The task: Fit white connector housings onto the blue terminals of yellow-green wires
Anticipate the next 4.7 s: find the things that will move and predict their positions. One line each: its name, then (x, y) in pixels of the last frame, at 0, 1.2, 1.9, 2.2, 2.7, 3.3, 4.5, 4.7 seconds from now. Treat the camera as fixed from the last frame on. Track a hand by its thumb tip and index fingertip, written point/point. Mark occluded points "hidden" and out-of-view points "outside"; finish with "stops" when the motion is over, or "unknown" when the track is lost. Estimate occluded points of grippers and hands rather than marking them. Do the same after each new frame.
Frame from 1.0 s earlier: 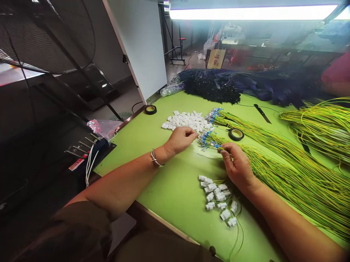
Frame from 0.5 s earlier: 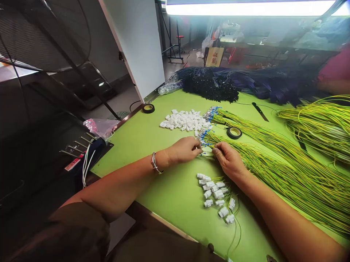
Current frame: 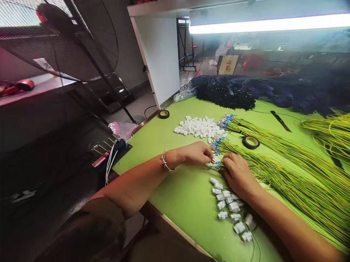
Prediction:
handful of yellow-green wires with blue terminals: (225, 166) (241, 160) (238, 161) (238, 162) (237, 162) (235, 164) (239, 160) (240, 161)
white connector housing: hidden (220, 155) (222, 156) (221, 157) (222, 157) (220, 157) (212, 182) (212, 182)
left hand: (206, 159)/(212, 163) (221, 154)/(219, 152) (223, 158)/(219, 154) (223, 160)/(219, 154) (225, 159)/(217, 155) (229, 163)/(218, 156) (207, 142)/(212, 140) (208, 143)/(206, 143)
right hand: (222, 166)/(221, 166) (233, 159)/(232, 161) (232, 161)/(233, 165) (232, 163)/(233, 167) (229, 163)/(232, 166) (230, 165)/(230, 167) (231, 159)/(229, 162) (231, 160)/(231, 157)

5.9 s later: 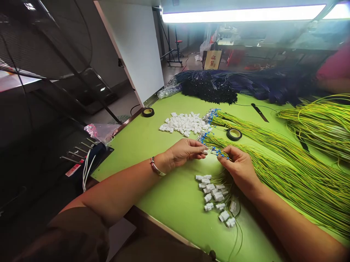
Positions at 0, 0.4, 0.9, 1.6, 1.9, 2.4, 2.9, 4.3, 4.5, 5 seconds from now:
handful of yellow-green wires with blue terminals: (224, 155) (223, 157) (220, 161) (219, 160) (218, 160) (216, 160) (221, 157) (222, 156) stops
left hand: (208, 149)/(207, 150) (210, 152)/(207, 152) (212, 157)/(207, 155) (210, 157)/(206, 155) (209, 153)/(206, 152) (211, 157)/(207, 154) (215, 157)/(209, 153) (216, 156)/(209, 159) (214, 156)/(211, 153) (215, 158)/(209, 153)
right hand: (218, 157)/(223, 160) (216, 159)/(221, 161) (216, 164)/(216, 163) (215, 161)/(215, 161) (215, 161)/(214, 160) (213, 161)/(214, 160) (216, 159)/(215, 158) stops

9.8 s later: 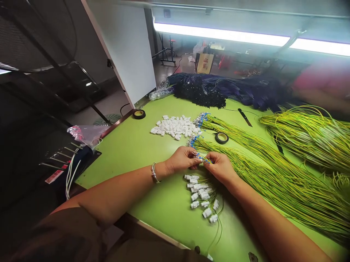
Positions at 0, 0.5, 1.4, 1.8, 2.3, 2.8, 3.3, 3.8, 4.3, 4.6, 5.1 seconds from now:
handful of yellow-green wires with blue terminals: (207, 160) (206, 161) (212, 156) (214, 156) (210, 160) (212, 158) (209, 161) (211, 160) (208, 166) (207, 166) (208, 158)
white connector housing: (196, 156) (194, 156) (194, 175) (194, 175) (194, 175) (194, 175) (194, 175) (194, 175) (194, 175) (194, 175) hidden
white connector housing: hidden hidden hidden (193, 151) (192, 155) (191, 154) (193, 156) (197, 156) (195, 161) (196, 163) (189, 175)
left hand: (205, 162)/(198, 162) (204, 163)/(199, 162) (178, 141)/(180, 144) (193, 154)/(194, 153) (198, 155)/(195, 158) (197, 149)/(197, 151) (197, 150)/(192, 153) (200, 153)/(197, 155) (202, 157)/(196, 158) (201, 160)/(197, 161) (182, 142)/(183, 144)
right hand: (204, 163)/(205, 165) (202, 163)/(205, 166) (205, 156)/(206, 160) (205, 155)/(206, 159) (202, 161)/(203, 162) (205, 157)/(209, 163) (202, 162)/(206, 167) (204, 160)/(205, 164) (204, 166)/(201, 166) (201, 165)/(203, 168) (202, 162)/(203, 158)

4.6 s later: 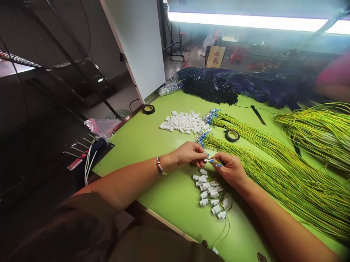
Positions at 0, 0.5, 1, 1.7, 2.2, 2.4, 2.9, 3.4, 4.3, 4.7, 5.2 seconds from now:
handful of yellow-green wires with blue terminals: (217, 163) (219, 155) (223, 155) (221, 157) (224, 155) (223, 157) (220, 159) (218, 160) (221, 155) (221, 157) (220, 159)
white connector housing: (206, 159) (199, 171) (199, 171) (199, 171) (199, 171) (199, 171) (199, 171) (199, 171) hidden hidden hidden
white connector housing: hidden hidden hidden (205, 151) (205, 151) (208, 152) (208, 154) (207, 155) (197, 168) stops
left hand: (211, 157)/(207, 158) (192, 138)/(193, 140) (192, 138)/(195, 138) (208, 153)/(207, 152) (205, 150)/(205, 147) (207, 152)/(205, 149) (209, 153)/(206, 151) (210, 154)/(207, 152) (188, 136)/(191, 134) (205, 150)/(203, 147) (208, 151)/(205, 152)
right hand: (211, 162)/(212, 165) (213, 159)/(213, 155) (215, 154)/(218, 159) (212, 158)/(213, 157) (216, 155)/(216, 159) (214, 156)/(214, 158) (212, 158)/(212, 161) (210, 159)/(212, 163) (213, 155)/(216, 162) (212, 157)/(214, 163) (210, 159)/(211, 163)

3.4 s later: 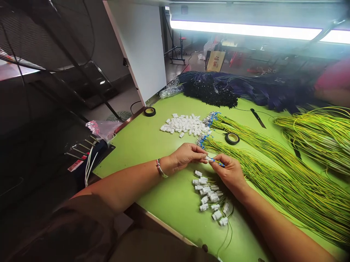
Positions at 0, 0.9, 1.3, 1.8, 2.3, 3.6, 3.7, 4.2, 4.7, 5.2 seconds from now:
white connector housing: (207, 158) (197, 171) (197, 171) (197, 171) (197, 171) (197, 171) (197, 171) hidden hidden hidden
white connector housing: hidden hidden (203, 154) (206, 157) (206, 162) (206, 163) (202, 166) (195, 171) stops
left hand: (210, 156)/(207, 155) (188, 138)/(191, 137) (206, 152)/(204, 150) (209, 154)/(205, 155) (211, 159)/(206, 158) (210, 162)/(206, 162) (206, 168)/(204, 167) (172, 121)/(174, 119) (183, 132)/(185, 132) (195, 149)/(196, 150)
right hand: (210, 162)/(212, 166) (213, 158)/(216, 164) (212, 160)/(214, 165) (210, 161)/(211, 165) (210, 166)/(211, 171) (207, 168)/(214, 173) (209, 166)/(213, 170) (215, 159)/(209, 154) (215, 160)/(215, 156) (212, 159)/(213, 162)

